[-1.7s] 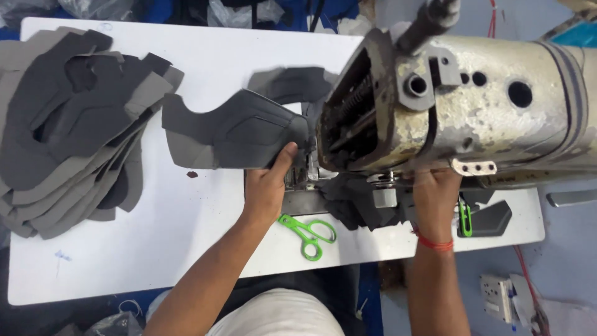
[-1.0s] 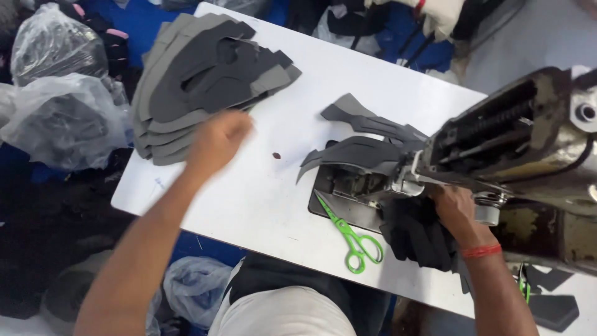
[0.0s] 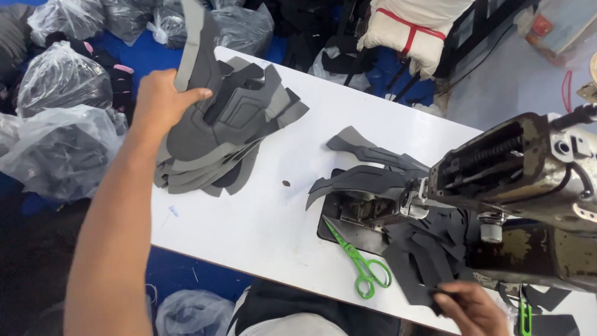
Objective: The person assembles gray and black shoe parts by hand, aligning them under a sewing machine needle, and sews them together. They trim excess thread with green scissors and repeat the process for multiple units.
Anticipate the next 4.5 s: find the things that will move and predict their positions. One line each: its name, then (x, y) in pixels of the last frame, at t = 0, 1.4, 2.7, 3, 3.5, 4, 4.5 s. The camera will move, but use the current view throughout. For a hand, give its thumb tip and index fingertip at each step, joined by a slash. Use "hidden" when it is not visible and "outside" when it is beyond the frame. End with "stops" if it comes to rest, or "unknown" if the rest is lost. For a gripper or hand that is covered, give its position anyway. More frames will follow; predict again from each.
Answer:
gray and black shoe upper: (203, 98) (411, 268) (408, 263) (380, 259) (375, 252) (376, 252) (380, 254)
black angled fabric strip: (415, 278) (521, 306) (374, 299) hidden hidden hidden hidden
left hand: (208, 97)/(192, 81) (377, 276)/(376, 260) (369, 288)/(367, 271) (348, 268)/(350, 254) (350, 265)/(349, 249) (355, 277)/(350, 248) (359, 283)/(356, 269)
right hand: (443, 295)/(444, 286) (487, 328)/(502, 323) (416, 299)/(422, 279) (383, 290)/(378, 266) (366, 283)/(372, 261) (364, 286)/(372, 264) (378, 292)/(384, 275)

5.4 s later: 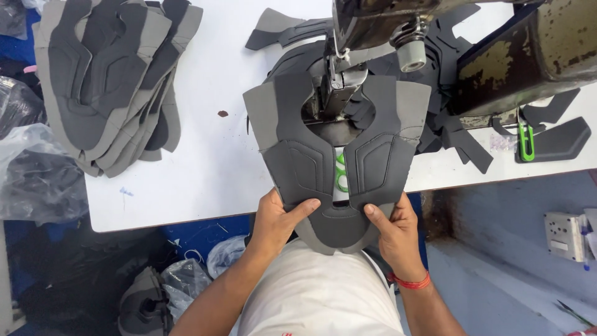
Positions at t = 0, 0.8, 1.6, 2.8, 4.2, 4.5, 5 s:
gray and black shoe upper: (338, 168) (337, 164) (339, 164) (329, 162) (399, 169) (400, 167) (384, 151)
left hand: (316, 202)/(314, 189) (314, 199)/(312, 186) (314, 200)/(311, 188) (315, 204)/(314, 193) (382, 182)/(358, 175) (382, 167)/(350, 171) (361, 146)/(326, 154)
right hand: (370, 205)/(371, 188) (383, 199)/(375, 183) (383, 199)/(376, 183) (390, 187)/(391, 172) (396, 215)/(402, 211) (393, 212)/(398, 208) (375, 200)/(383, 201)

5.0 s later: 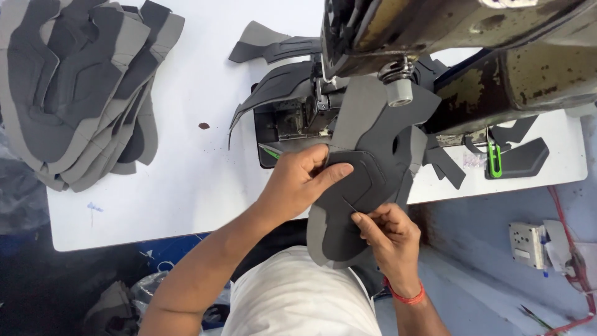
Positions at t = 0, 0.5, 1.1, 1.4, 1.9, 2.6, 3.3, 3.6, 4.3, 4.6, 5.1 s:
gray and black shoe upper: (368, 173) (328, 170) (293, 156) (282, 152) (290, 145) (329, 142) (332, 135) (332, 135) (332, 119) (328, 119) (305, 119)
left hand: (348, 169)/(313, 176) (314, 145)/(280, 157) (296, 121)/(279, 136) (294, 108)/(281, 117) (299, 97)/(276, 111) (299, 96)/(287, 108) (302, 132)/(290, 102) (299, 141)/(288, 107) (299, 108)/(289, 76) (295, 95)/(292, 67) (302, 79)/(318, 73)
right hand: (358, 218)/(366, 219) (318, 225)/(324, 223) (283, 203)/(292, 200) (270, 183)/(274, 191) (290, 169)/(321, 132) (342, 163)/(359, 90) (348, 159)/(355, 166) (349, 158)/(351, 161) (345, 127)/(352, 101) (336, 126)/(347, 122) (322, 119)/(335, 90)

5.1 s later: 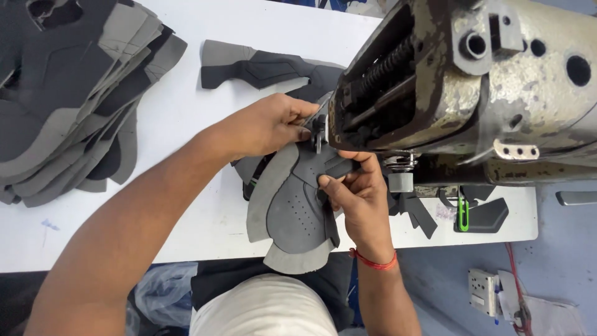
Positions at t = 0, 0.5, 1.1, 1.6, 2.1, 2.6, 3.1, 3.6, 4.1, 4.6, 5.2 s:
gray and black shoe upper: (308, 177) (300, 175) (297, 178) (294, 169) (299, 163) (316, 167) (326, 166) (311, 140) (302, 130) (295, 127) (297, 130)
left hand: (308, 138)/(324, 132) (306, 173)/(302, 126) (307, 178)/(307, 127) (303, 160)/(317, 114) (302, 145)/(312, 102) (309, 140)/(326, 97) (308, 132)/(315, 108) (303, 163)/(296, 124) (305, 159)/(286, 122) (305, 159)/(274, 125) (252, 125)/(236, 111)
right hand: (325, 180)/(340, 153) (332, 172)/(338, 151) (349, 163)/(347, 151) (350, 154)/(341, 157) (351, 253)/(317, 274) (316, 205)/(295, 212) (319, 205)/(307, 209) (354, 191)/(362, 174) (356, 173)/(362, 165) (362, 165)/(365, 154) (314, 235)/(319, 216)

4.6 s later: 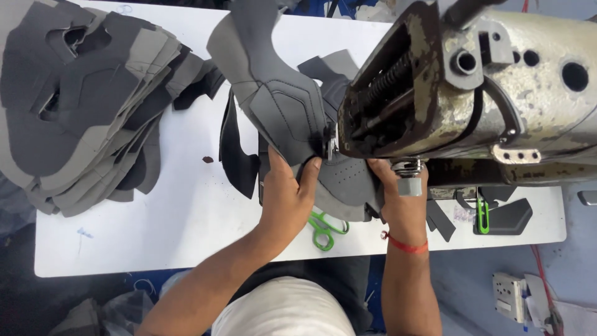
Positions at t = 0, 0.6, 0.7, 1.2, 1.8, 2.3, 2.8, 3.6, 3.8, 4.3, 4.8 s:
gray and black shoe upper: (233, 126) (233, 126) (229, 124) (218, 228) (213, 245) (222, 154) (282, 18) stops
gray and black shoe upper: (308, 131) (310, 134) (310, 134) (310, 134) (310, 134) (310, 134) (310, 134) (297, 143) (301, 141) (290, 121) (288, 116)
green scissors: (320, 226) (320, 226) (304, 232) (313, 242) (267, 189) (299, 199) (313, 217) stops
left hand: (318, 161)/(288, 130) (268, 130)/(253, 118) (256, 112)/(231, 90) (218, 163)/(195, 106) (220, 185)/(176, 114) (204, 127)/(156, 76) (207, 134)/(244, 150) (316, 166)/(318, 164) (320, 164)/(321, 164) (317, 141)/(319, 138) (312, 137)/(318, 143)
right hand: (375, 165)/(377, 155) (329, 237)/(334, 218) (323, 246)/(329, 228) (315, 261)/(328, 260) (268, 219)/(298, 198) (291, 237)/(312, 227) (342, 224)/(357, 207) (368, 182)/(361, 188) (371, 179)/(365, 183) (374, 149)/(371, 151) (401, 121)/(392, 100)

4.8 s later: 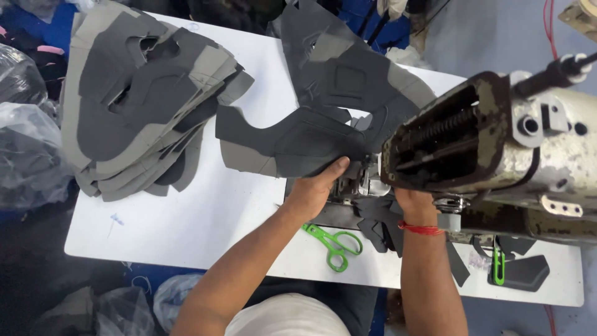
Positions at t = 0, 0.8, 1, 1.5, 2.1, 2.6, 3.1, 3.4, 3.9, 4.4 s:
gray and black shoe upper: (317, 135) (324, 134) (324, 139) (332, 139) stops
gray and black shoe upper: (138, 86) (138, 86) (138, 86) (138, 86) (138, 86) (138, 86) (138, 86) (133, 72) (145, 78) (140, 81)
black angled fabric strip: hidden hidden hidden hidden hidden hidden (433, 261) (438, 261) (358, 268) (315, 276)
left hand: (344, 158)/(348, 164) (341, 162)/(347, 159) (339, 164)/(342, 161) (295, 254)/(291, 251) (299, 257)/(290, 256) (294, 261)/(285, 260) (118, 98)/(97, 90) (112, 98)/(72, 91) (122, 104)/(67, 97) (116, 102)/(45, 94)
right hand: (425, 157)/(419, 137) (432, 168)/(440, 150) (473, 185)/(461, 189) (435, 149)/(436, 141) (448, 147)/(448, 138) (456, 176)/(459, 176) (470, 267)/(473, 247) (456, 284)/(469, 261) (377, 285)/(376, 276) (335, 293)/(326, 279)

